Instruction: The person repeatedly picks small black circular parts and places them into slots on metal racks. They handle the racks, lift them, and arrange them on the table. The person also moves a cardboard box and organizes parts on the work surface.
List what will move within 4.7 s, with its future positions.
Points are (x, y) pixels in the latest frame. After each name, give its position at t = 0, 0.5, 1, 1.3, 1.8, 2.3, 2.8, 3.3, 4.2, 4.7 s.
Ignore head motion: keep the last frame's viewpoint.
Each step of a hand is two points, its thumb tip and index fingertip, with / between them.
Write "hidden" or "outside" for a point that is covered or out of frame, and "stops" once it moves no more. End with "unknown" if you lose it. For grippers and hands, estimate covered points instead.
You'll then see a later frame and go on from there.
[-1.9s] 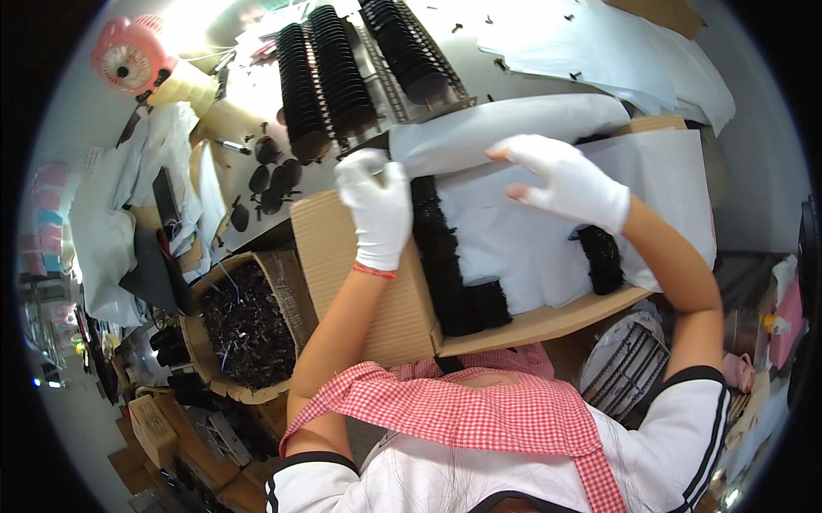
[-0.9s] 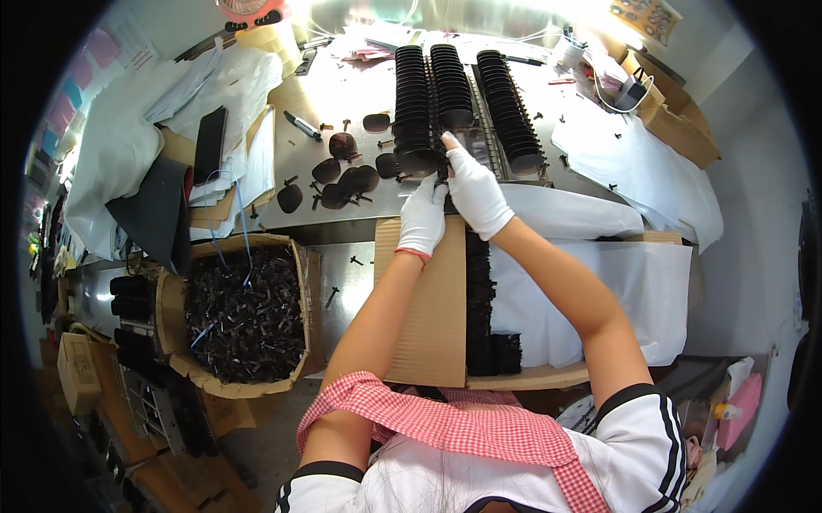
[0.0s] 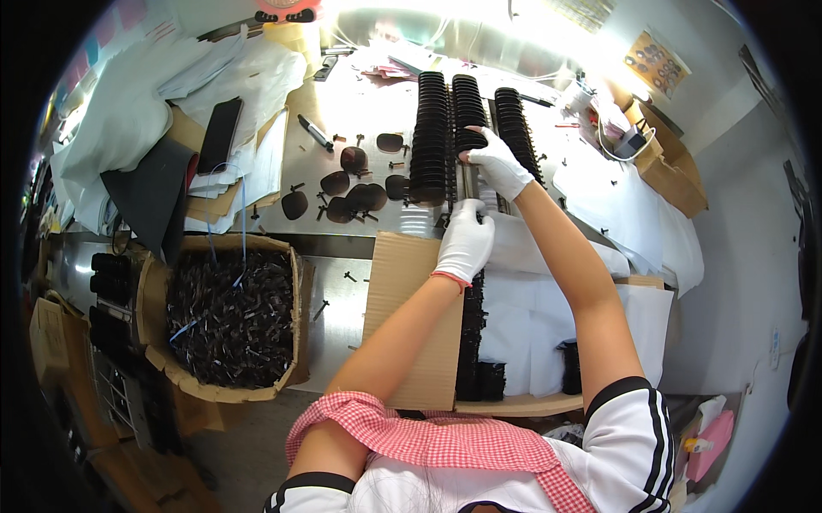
first batch of dark lenses: (469, 113) (469, 113) (481, 206) (487, 219) (493, 218) (489, 200) (488, 221) (487, 218) (465, 203) (461, 202)
left hand: (486, 216)/(480, 206) (494, 219)/(488, 215) (501, 202)/(497, 201) (494, 217)/(491, 215) (497, 221)/(496, 218) (463, 169)/(468, 165) (499, 223)/(490, 219) (501, 223)/(495, 220) (468, 201)/(465, 178) (469, 194)/(454, 174)
right hand: (463, 154)/(463, 127) (471, 155)/(449, 132) (494, 143)/(496, 123) (464, 128)/(464, 106) (462, 134)/(451, 111) (487, 201)/(471, 178) (458, 103)/(459, 86) (462, 100)/(442, 84) (445, 93)/(442, 85) (467, 132)/(457, 114)

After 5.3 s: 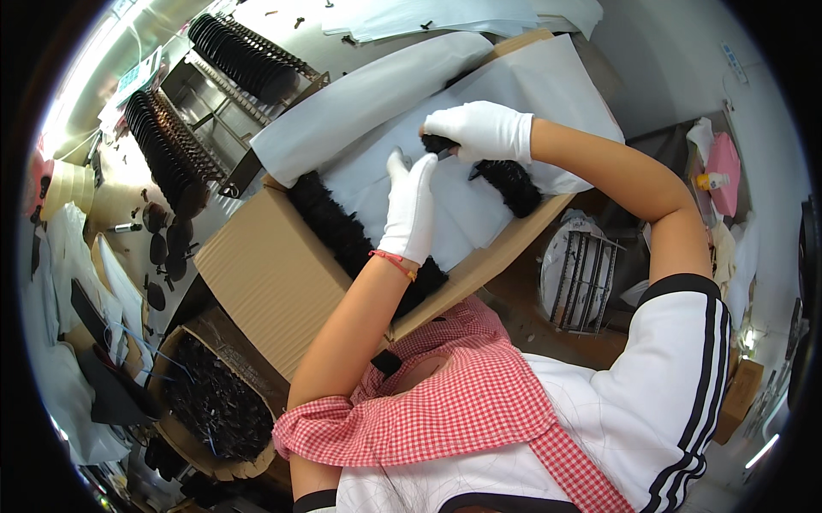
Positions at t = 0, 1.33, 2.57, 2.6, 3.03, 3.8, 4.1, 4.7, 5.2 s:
first batch of dark lenses: (439, 144) hidden (466, 167) stops
second batch of dark lenses: (162, 151) (162, 151) (162, 151) (162, 151) (162, 151) (194, 172) (218, 132) (222, 146) (186, 134)
left hand: (421, 159)/(398, 152) (197, 203)/(157, 186) (220, 225)/(221, 214) (223, 231)/(226, 218) (187, 160)/(165, 157) (200, 183)/(201, 178) (142, 137)/(127, 123) (169, 127)/(165, 126) (172, 144)/(171, 134)
right hand: (454, 149)/(430, 135) (447, 173)/(442, 143) (215, 237)/(185, 190) (214, 227)/(186, 198) (232, 174)/(224, 157) (191, 203)/(164, 152) (208, 167)/(191, 128) (217, 171)/(199, 145) (175, 167)/(168, 113)

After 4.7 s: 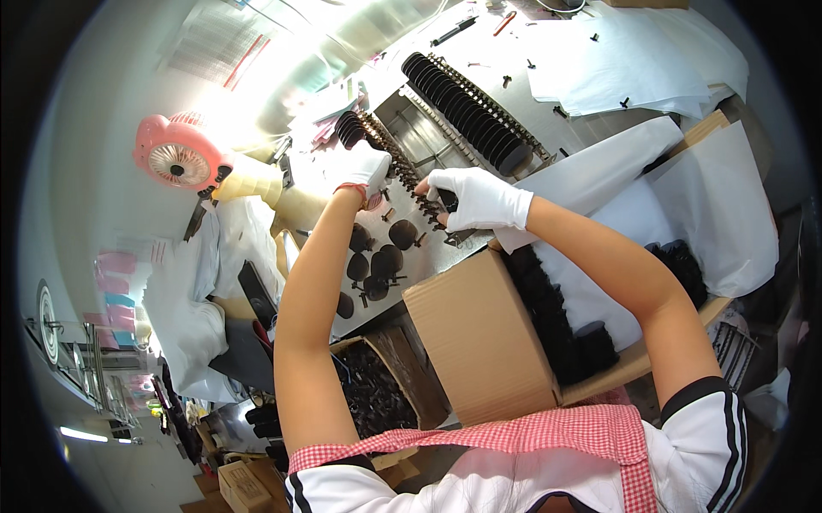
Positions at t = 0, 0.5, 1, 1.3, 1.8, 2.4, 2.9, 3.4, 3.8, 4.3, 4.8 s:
second batch of dark lenses: (446, 198) (410, 180) (441, 196) (453, 211) (460, 209) (452, 197) (592, 299) (597, 311) (593, 306) (587, 314) (581, 323)
left hand: (379, 159)/(373, 155) (394, 184)/(391, 173) (392, 210)/(401, 217) (364, 151)/(337, 112) (379, 125)/(375, 131) (430, 187)/(438, 176) (597, 312)/(585, 263) (592, 332)/(588, 305) (599, 314)/(579, 312) (599, 307)/(581, 292) (536, 200)/(523, 165)
right hand: (440, 221)/(422, 191) (401, 210)/(395, 158) (432, 217)/(421, 182) (448, 234)/(436, 209) (467, 232)/(439, 216) (435, 230)/(439, 153) (566, 310)/(575, 268) (637, 266)/(633, 257) (638, 251)/(640, 249) (648, 230)/(649, 228) (644, 248)/(657, 230)

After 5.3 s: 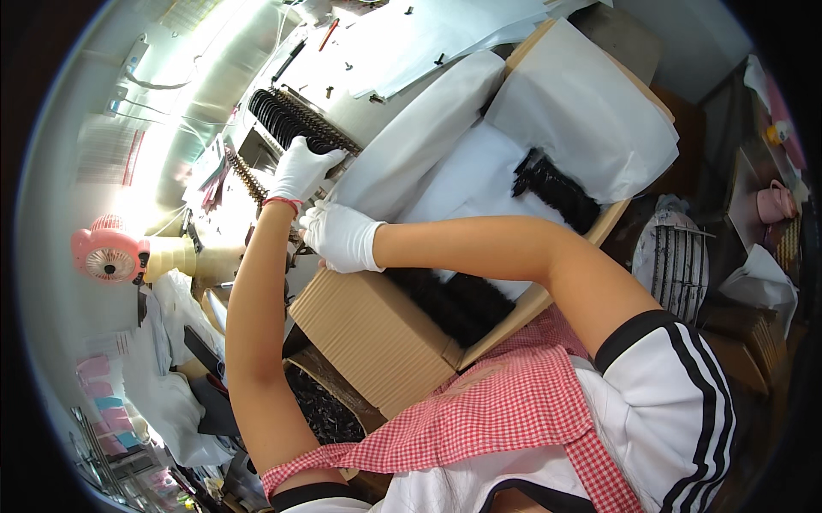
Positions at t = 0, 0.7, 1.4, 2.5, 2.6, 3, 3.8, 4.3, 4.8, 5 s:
third batch of dark lenses: (285, 124) (285, 124) (285, 124) (278, 191) (279, 189) (278, 182) (276, 169) (277, 225) (326, 342) (338, 386)
left hand: (342, 152)/(305, 146) (310, 183)/(309, 180) (319, 143)/(288, 134) (270, 176)/(287, 177) (265, 183)/(283, 190) (282, 139)/(254, 132) (275, 165)/(276, 166) (277, 210)/(275, 206) (320, 352)/(313, 331) (327, 392)/(330, 377)
right hand: (321, 262)/(311, 234) (315, 236)/(305, 139) (319, 200)/(304, 191) (276, 216)/(259, 167) (278, 216)/(267, 176) (299, 194)/(288, 190) (274, 199)/(270, 147) (289, 245)/(252, 220) (306, 330)/(301, 334) (320, 371)/(315, 372)

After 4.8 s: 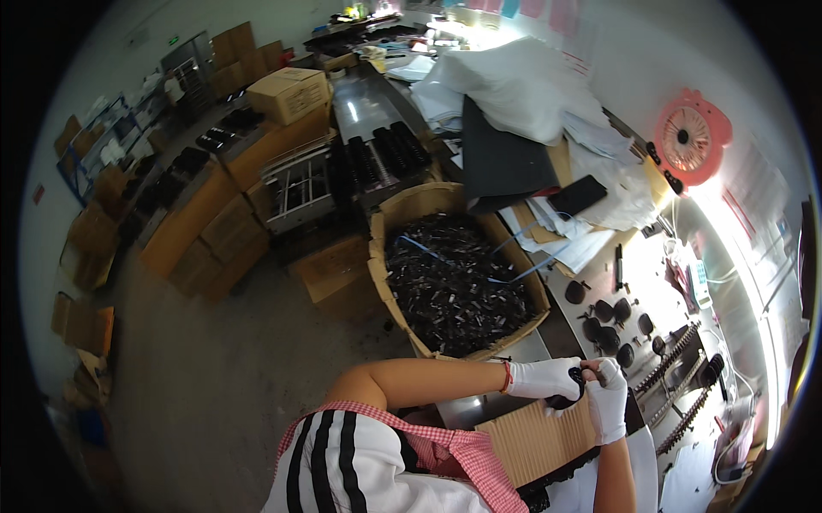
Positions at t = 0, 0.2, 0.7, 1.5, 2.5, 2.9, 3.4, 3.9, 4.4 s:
third batch of dark lenses: (566, 389) (529, 381) (476, 366) (641, 415) (655, 373) (686, 383) (608, 467) (567, 487) (547, 493)
left hand: (576, 397)/(582, 383) (538, 382)/(542, 383) (484, 371)/(501, 357) (635, 410)/(636, 409) (712, 368)/(716, 365) (705, 375)/(700, 378) (605, 490)/(625, 468) (564, 509)/(583, 493) (542, 498)/(550, 494)
right hand: (584, 373)/(584, 368) (545, 367)/(550, 365) (496, 294)/(498, 255) (636, 415)/(663, 402) (661, 385)/(668, 379) (686, 397)/(706, 401) (604, 483)/(636, 476) (649, 501)/(659, 494) (617, 490)/(622, 481)

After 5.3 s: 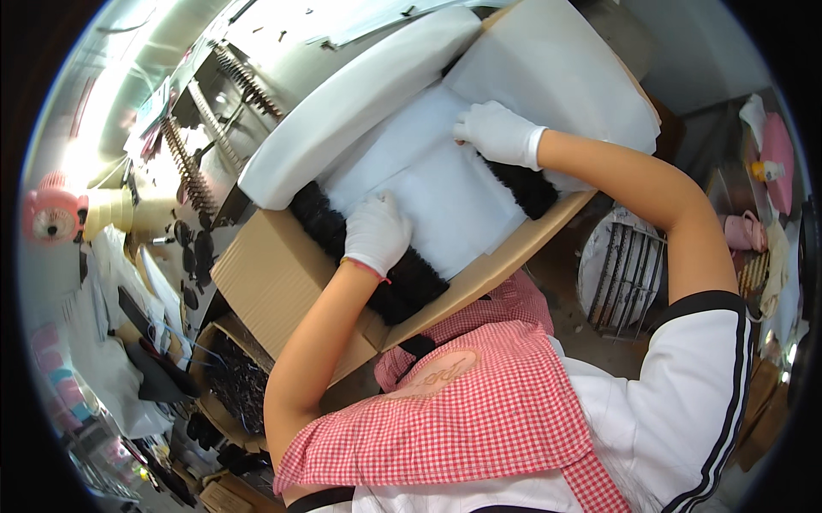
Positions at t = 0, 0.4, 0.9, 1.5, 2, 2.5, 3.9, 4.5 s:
metal slotted rack: (216, 128) (216, 128) (216, 128) (107, 137) (109, 239) (102, 214) (138, 374) (146, 389)
left hand: (400, 214)/(385, 210) (430, 221)/(399, 199) (306, 246)/(314, 229) (176, 251)/(127, 265) (142, 285)/(84, 295) (133, 282)/(115, 273) (152, 354)/(146, 401) (168, 371)/(160, 414)
right hand: (476, 141)/(463, 141) (318, 158)/(313, 150) (256, 180)/(259, 161) unknown

